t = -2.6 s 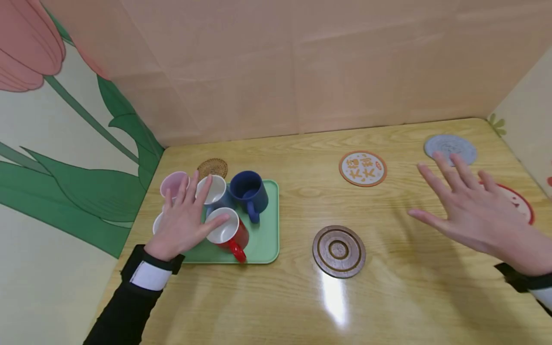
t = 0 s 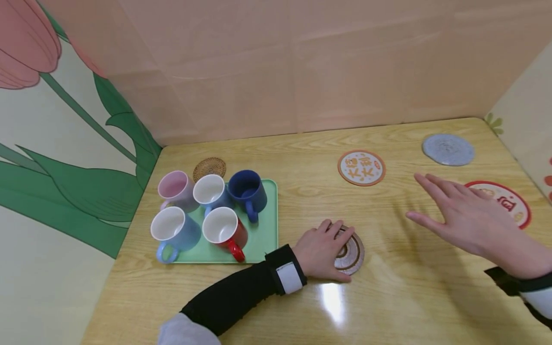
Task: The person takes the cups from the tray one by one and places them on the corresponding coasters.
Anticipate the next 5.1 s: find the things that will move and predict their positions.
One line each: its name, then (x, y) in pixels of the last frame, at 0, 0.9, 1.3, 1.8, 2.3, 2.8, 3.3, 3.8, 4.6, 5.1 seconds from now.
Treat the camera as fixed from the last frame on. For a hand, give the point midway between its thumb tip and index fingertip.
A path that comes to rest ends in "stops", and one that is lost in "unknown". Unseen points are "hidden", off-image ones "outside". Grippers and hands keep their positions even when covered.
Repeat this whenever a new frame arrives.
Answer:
dark brown wooden coaster: (338, 250) (334, 231) (332, 223) (333, 218) (333, 212) (332, 203) stops
left hand: (367, 253) (361, 231) (359, 222) (361, 217) (360, 212) (358, 202) (358, 200) (357, 201) (358, 209) (303, 177)

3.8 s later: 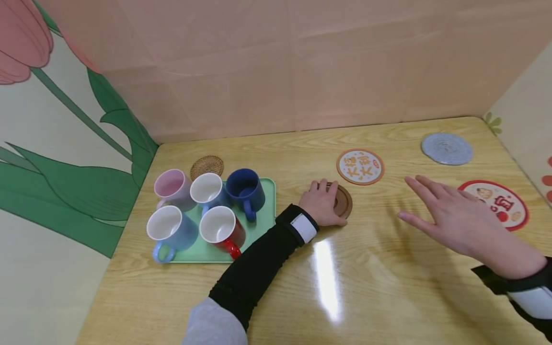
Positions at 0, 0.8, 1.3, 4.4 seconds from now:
left hand: (356, 200) (358, 209) (302, 176) unknown

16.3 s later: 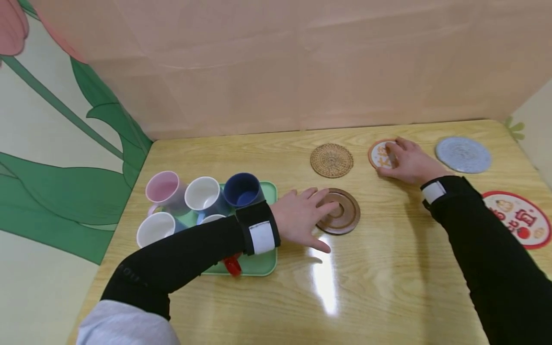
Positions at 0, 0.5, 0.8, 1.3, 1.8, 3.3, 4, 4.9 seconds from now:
red-rimmed white coaster: (515, 218) (515, 218) (515, 218) (515, 218) (515, 218) (481, 217) (443, 211) (412, 212)
right hand: (396, 157) (396, 157) (399, 155) (453, 150) (510, 192) (476, 209) (437, 205) (408, 210)

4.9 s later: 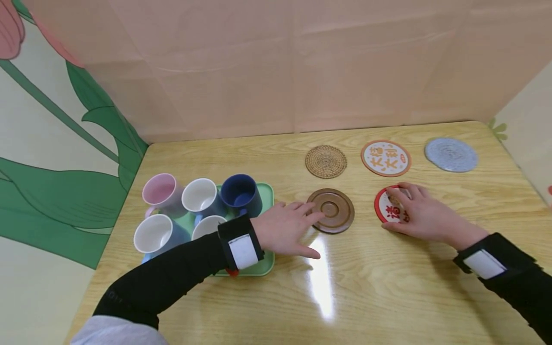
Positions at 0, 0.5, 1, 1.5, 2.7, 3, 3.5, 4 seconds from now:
right hand: (399, 208) (396, 209) (399, 209) (399, 210) (468, 145) (460, 145) (456, 142) (454, 145)

